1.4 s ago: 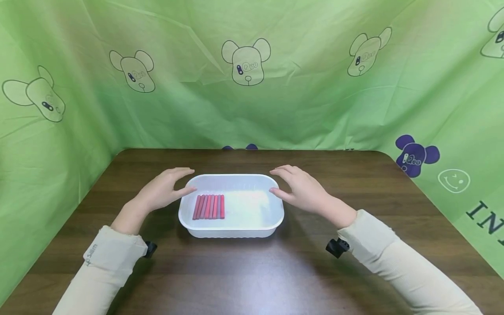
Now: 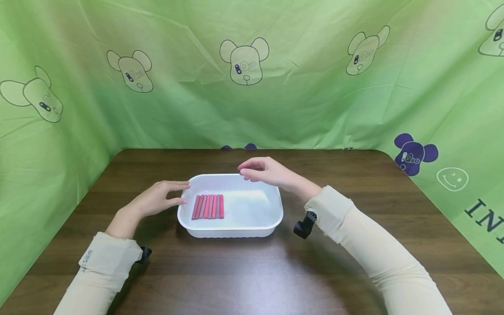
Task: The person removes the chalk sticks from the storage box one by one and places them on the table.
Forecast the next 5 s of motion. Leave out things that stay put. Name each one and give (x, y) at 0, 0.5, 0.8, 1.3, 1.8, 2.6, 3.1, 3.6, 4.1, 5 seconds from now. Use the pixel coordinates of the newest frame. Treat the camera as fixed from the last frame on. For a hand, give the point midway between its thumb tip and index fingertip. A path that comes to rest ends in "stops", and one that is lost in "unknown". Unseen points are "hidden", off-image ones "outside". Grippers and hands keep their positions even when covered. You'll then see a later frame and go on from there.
red chalk stick: (221, 207) (221, 207) (221, 207) (221, 207) (221, 207) (221, 207) (222, 207) (223, 207) (223, 203) (231, 193)
right hand: (254, 172) (246, 164) (243, 171) (238, 183) (237, 194) (238, 205) (236, 207) (237, 207) (237, 203) (246, 195)

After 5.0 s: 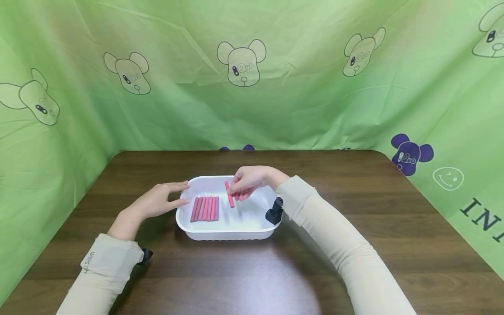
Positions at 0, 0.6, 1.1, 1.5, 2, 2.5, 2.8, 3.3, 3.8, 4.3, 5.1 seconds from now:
red chalk stick: (229, 194) (239, 191) (247, 194) (257, 192) (273, 189) (290, 194) (294, 202) (295, 210) (293, 212) stops
right hand: (244, 196) (254, 193) (262, 195) (271, 195) (288, 193) (303, 197) (308, 205) (310, 213) (309, 214) (309, 213) (300, 194)

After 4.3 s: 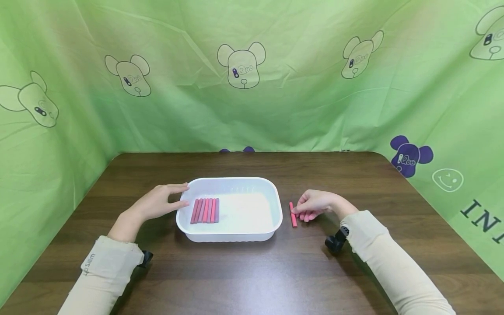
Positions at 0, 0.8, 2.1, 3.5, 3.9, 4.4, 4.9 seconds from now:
right hand: (309, 215) (300, 195) (253, 185) (232, 202) (232, 207) stops

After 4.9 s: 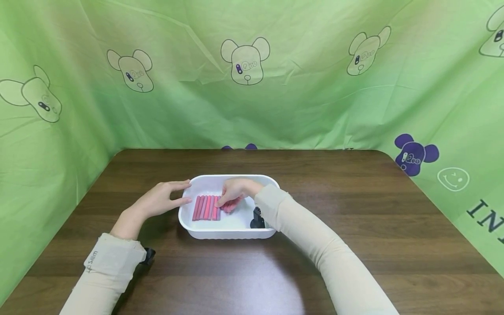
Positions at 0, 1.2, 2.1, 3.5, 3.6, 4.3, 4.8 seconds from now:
purple chalk stick: (218, 207) (224, 201) (235, 195) (278, 190) (281, 191) (302, 201) (302, 209)
right hand: (233, 208) (238, 201) (250, 196) (293, 192) (297, 193) (317, 203) (318, 211)

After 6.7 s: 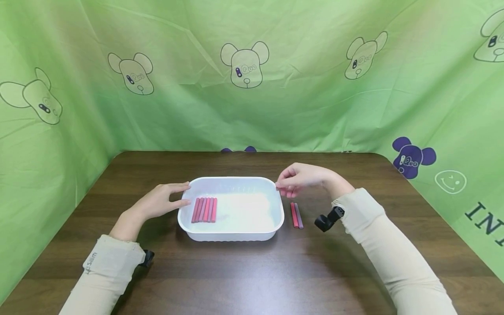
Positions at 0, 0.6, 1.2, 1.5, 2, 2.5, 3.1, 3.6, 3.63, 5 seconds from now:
pink chalk stick: (214, 210) (214, 210) (214, 210) (214, 210) (214, 210) (213, 210) (216, 210) (218, 206) (218, 205) (244, 191)
right hand: (291, 190) (256, 191) (237, 195) (233, 200) (230, 206) (229, 209) (231, 210) (234, 206) (234, 206) (258, 193)

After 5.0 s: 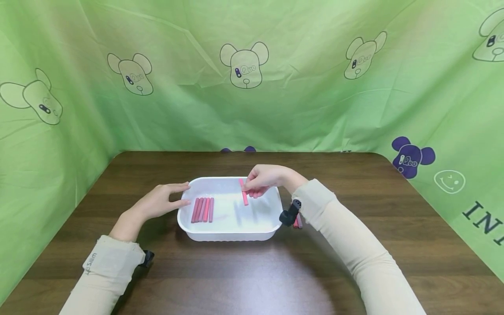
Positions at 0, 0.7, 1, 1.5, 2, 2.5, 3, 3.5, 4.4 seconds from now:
pink chalk stick: (243, 192) (269, 187) (283, 188) (299, 201) (303, 210) (302, 215) stops
right hand: (258, 193) (285, 190) (298, 191) (312, 203) (318, 212) (317, 214) (310, 200) (287, 188) (248, 190)

